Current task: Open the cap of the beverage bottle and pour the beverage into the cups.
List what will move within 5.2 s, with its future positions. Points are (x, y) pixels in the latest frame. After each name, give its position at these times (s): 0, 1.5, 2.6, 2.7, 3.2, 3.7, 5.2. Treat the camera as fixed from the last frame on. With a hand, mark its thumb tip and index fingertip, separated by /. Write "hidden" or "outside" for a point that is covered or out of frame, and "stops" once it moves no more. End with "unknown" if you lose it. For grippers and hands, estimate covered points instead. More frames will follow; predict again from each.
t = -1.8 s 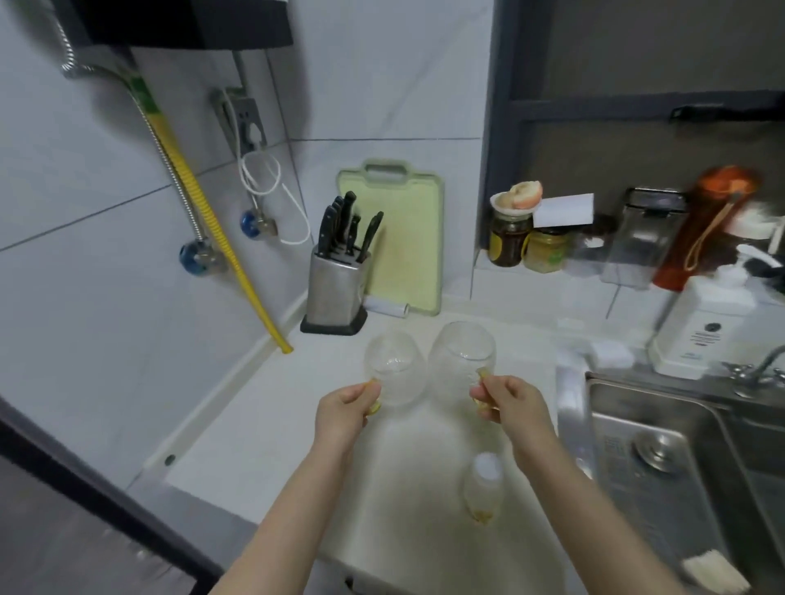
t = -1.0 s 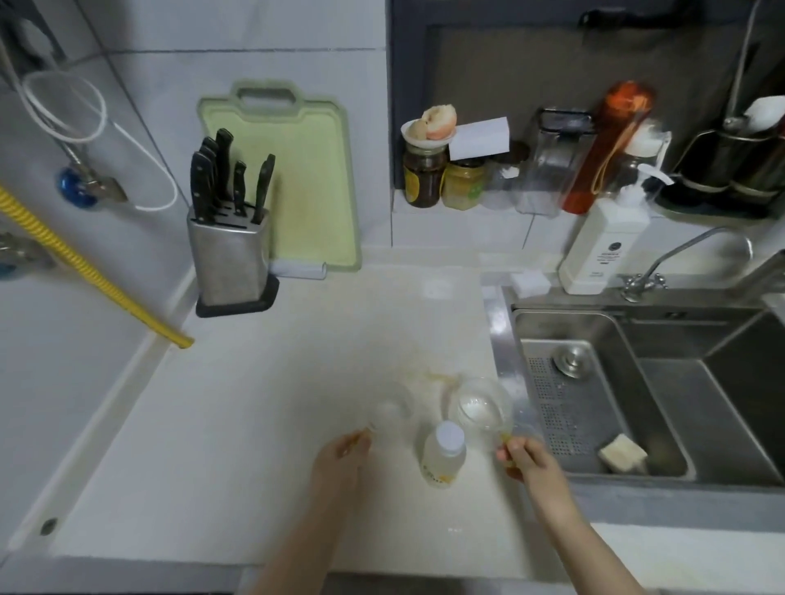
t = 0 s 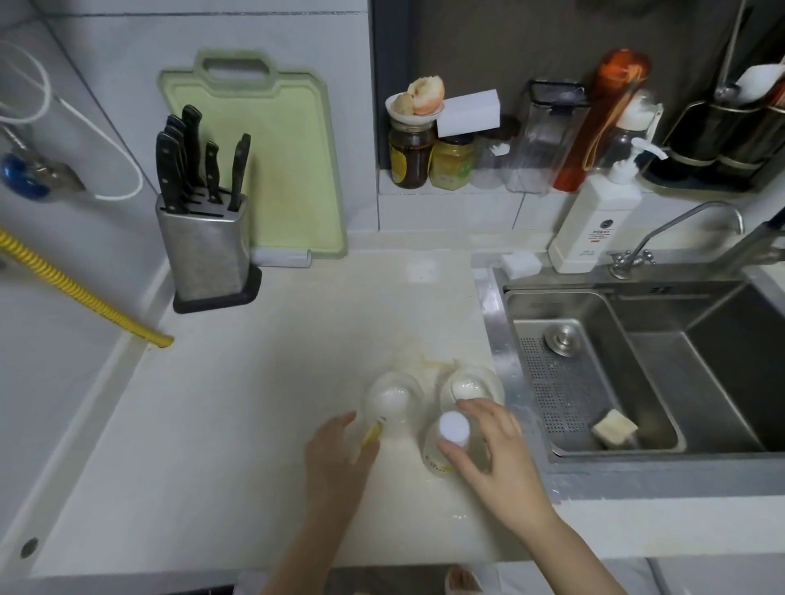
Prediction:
small plastic beverage bottle: (446, 447) (412, 432) (406, 432) (399, 432) (388, 415) (394, 382) (355, 406)
white bottle cap: (454, 427) hidden hidden hidden hidden hidden (466, 404)
left hand: (378, 435)/(354, 415) (427, 451)/(406, 400) (438, 452)/(427, 407) (434, 458)/(425, 406) (411, 431)/(387, 377) (418, 391)/(385, 346) (378, 429)/(349, 386)
right hand: (441, 441)/(452, 403) (435, 381)/(466, 402) (432, 350)/(446, 381) (424, 353)/(431, 372) (389, 358)/(424, 376) (388, 312)/(428, 344) (467, 409)/(461, 390)

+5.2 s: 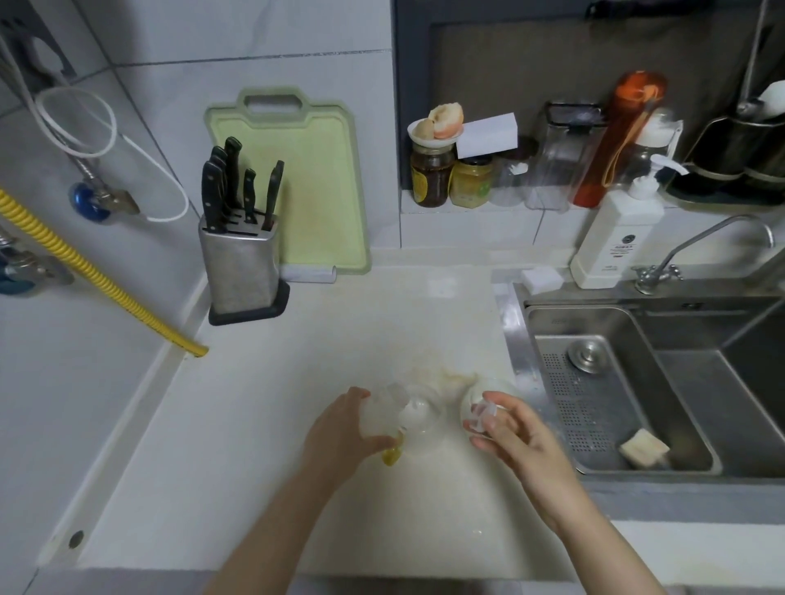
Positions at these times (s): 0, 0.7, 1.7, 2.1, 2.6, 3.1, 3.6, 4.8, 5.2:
small plastic beverage bottle: (375, 415) (380, 412) (376, 409) (376, 407) (392, 418) (455, 417) (477, 417) (470, 410) (467, 407)
white bottle cap: (483, 415) (491, 409) (498, 419) (497, 422) (523, 436) (580, 457) (576, 478) stops
left hand: (397, 438)/(370, 395) (399, 431)/(374, 383) (392, 425)/(370, 375) (392, 426)/(370, 377) (419, 438)/(389, 395) (484, 443)/(453, 393) (506, 442)/(473, 389) (487, 426)/(463, 376) (479, 422)/(460, 372)
right hand: (484, 419)/(479, 400) (485, 419)/(484, 397) (492, 431)/(492, 407) (491, 433)/(490, 410) (523, 437)/(520, 422) (581, 456)/(574, 451) (579, 475)/(574, 482) (577, 476)/(564, 462) (577, 477)/(565, 462)

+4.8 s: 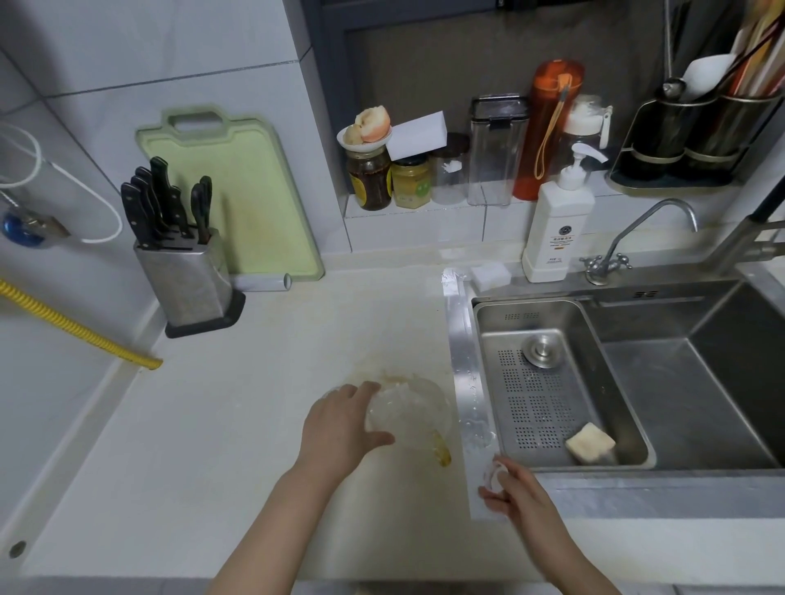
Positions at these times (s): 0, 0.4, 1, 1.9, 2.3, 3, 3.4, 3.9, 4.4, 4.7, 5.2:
small plastic beverage bottle: (381, 412) (379, 410) (371, 400) (369, 396) (371, 400) (366, 423) (319, 444) (320, 440) (303, 454) (293, 462) (315, 466)
white bottle cap: (495, 476) (495, 477) (494, 476) (496, 478) (497, 476) (413, 380) (357, 403) (344, 414) (337, 427) (338, 425) (342, 439)
left hand: (396, 428)/(378, 378) (390, 423)/(374, 374) (380, 414)/(366, 366) (375, 408)/(365, 361) (385, 417)/(370, 371) (387, 453)/(375, 395) (342, 476)/(343, 407) (334, 476)/(343, 404) (312, 482)/(336, 416) (312, 482)/(334, 419) (327, 505)/(346, 428)
right hand: (499, 475)/(489, 461) (499, 475)/(490, 461) (499, 475)/(490, 461) (499, 475)/(490, 462) (497, 473)/(490, 465) (408, 404)/(406, 367) (363, 420)/(340, 381) (337, 430)/(342, 404) (342, 447)/(314, 424) (345, 443)/(319, 412) (328, 453)/(335, 428)

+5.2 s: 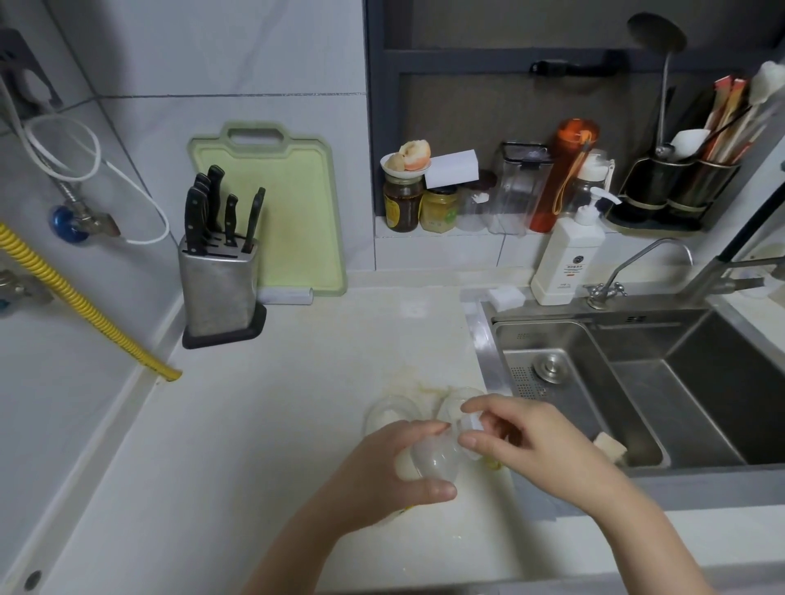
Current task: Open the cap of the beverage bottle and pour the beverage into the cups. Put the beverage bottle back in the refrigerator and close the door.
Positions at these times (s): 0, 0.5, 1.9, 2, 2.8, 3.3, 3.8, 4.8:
small plastic beverage bottle: (429, 456) (435, 457) (428, 465) (428, 464) (466, 485) (464, 489) hidden hidden
white bottle cap: (470, 427) (484, 427) (462, 435) (461, 434) (480, 467) (476, 469) hidden hidden
left hand: (456, 489)/(449, 422) (459, 492)/(450, 427) (453, 499)/(444, 434) (454, 497)/(444, 432) (482, 511)/(481, 459) (485, 511)/(468, 451) (582, 545)/(575, 482) outside
right hand: (462, 438)/(456, 418) (478, 448)/(462, 410) (457, 443)/(458, 440) (454, 439)/(458, 443) (470, 479)/(481, 463) (485, 480)/(488, 461) (584, 544)/(584, 495) outside

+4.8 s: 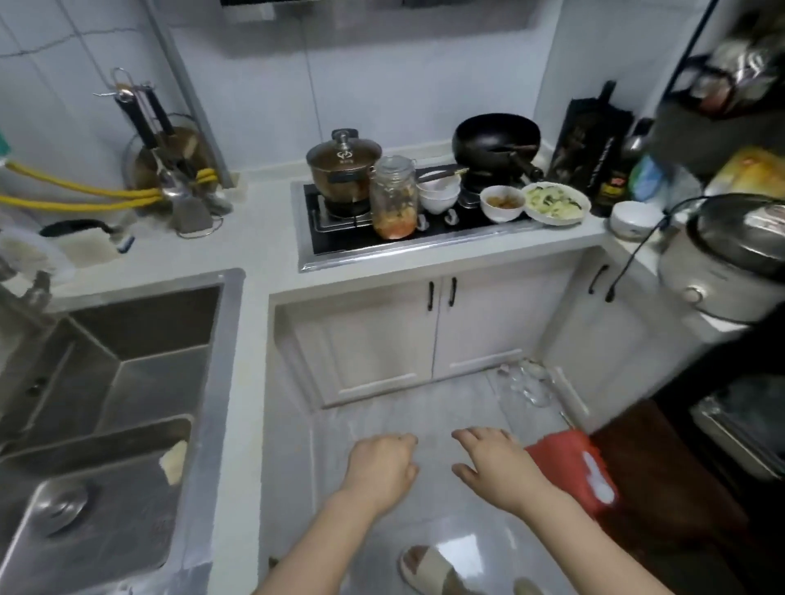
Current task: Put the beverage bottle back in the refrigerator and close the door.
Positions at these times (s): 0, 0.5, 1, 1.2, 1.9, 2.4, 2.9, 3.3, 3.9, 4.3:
left hand: (417, 456)/(410, 438) outside/(585, 562) outside outside outside outside outside outside unknown
right hand: (453, 459)/(451, 425) outside outside outside outside outside outside outside outside unknown

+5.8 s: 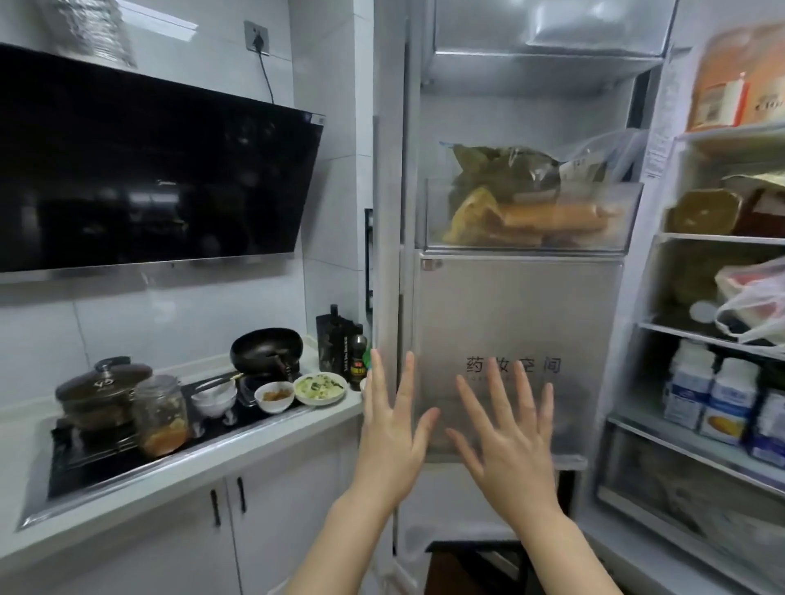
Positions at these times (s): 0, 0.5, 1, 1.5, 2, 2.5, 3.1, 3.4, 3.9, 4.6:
white bottle cap: hidden hidden hidden hidden hidden hidden hidden hidden outside (671, 560)
dark refrigerator door: (515, 276) (497, 278) (405, 461) stops
left hand: (436, 406)/(409, 351) (430, 399)/(415, 353) (390, 471)/(366, 421) outside unknown
right hand: (452, 426)/(465, 371) (451, 420)/(456, 376) (424, 453)/(417, 420) outside outside unknown

